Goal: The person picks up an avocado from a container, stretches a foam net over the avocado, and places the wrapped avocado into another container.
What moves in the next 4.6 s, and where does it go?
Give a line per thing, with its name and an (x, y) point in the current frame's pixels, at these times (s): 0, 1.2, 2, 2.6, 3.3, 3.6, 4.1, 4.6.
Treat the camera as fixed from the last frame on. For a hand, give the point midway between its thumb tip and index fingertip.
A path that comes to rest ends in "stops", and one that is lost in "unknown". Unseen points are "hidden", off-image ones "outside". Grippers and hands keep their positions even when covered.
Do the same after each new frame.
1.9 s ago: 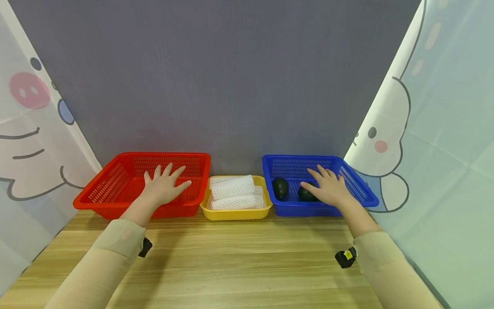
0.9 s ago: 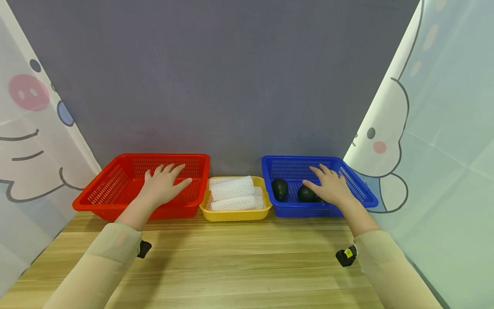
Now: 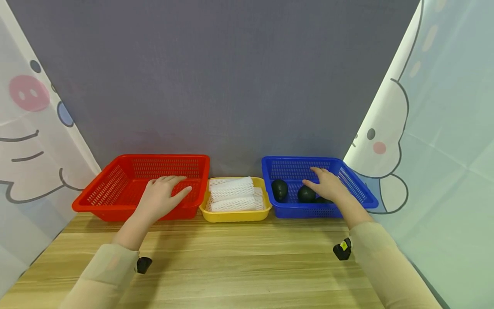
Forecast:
left hand: (183, 186) (187, 199) (190, 204) (192, 208) stops
right hand: (310, 175) (307, 179) (306, 187) stops

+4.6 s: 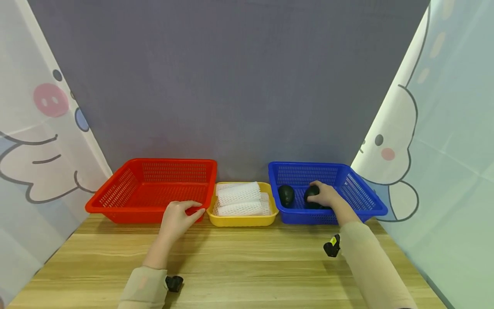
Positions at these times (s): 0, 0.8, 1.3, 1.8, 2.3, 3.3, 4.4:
dark green avocado: (313, 197) (312, 190) (312, 186) (312, 185) (309, 189) (305, 198) (303, 204)
right hand: (311, 194) (311, 187) (311, 182) (311, 182) (309, 188) (305, 198) (303, 205)

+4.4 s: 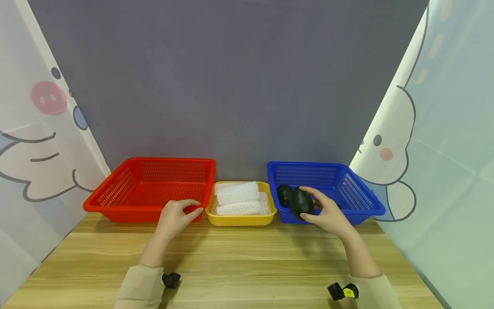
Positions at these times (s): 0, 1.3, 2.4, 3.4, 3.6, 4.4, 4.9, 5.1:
dark green avocado: (302, 203) (290, 218) (275, 235) (271, 245) stops
right hand: (301, 204) (287, 221) (271, 239) (267, 250) (266, 251) (264, 248) stops

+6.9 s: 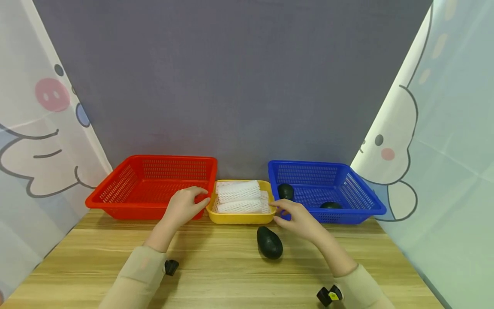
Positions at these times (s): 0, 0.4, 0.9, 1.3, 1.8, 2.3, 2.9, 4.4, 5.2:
left hand: (205, 200) (211, 195) (220, 193) (225, 192) (228, 192) (230, 193) (232, 195) (233, 187) (235, 189)
right hand: (272, 216) (269, 205) (264, 199) (257, 194) (253, 193) (251, 192) (251, 194) (254, 188) (256, 192)

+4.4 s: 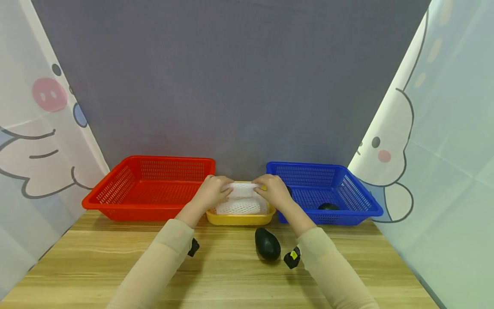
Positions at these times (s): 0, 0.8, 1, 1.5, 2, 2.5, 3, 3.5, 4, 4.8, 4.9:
white foam net sleeve: (242, 190) (243, 191) (245, 194) (246, 200) (246, 205) (245, 207) stops
left hand: (231, 188) (233, 190) (234, 192) (235, 200) (235, 206) (235, 208) (234, 210) (232, 211) (230, 209) stops
right hand: (252, 189) (254, 193) (255, 194) (258, 201) (260, 205) (259, 207) (258, 210) (259, 209) (263, 207) (262, 214) (262, 215)

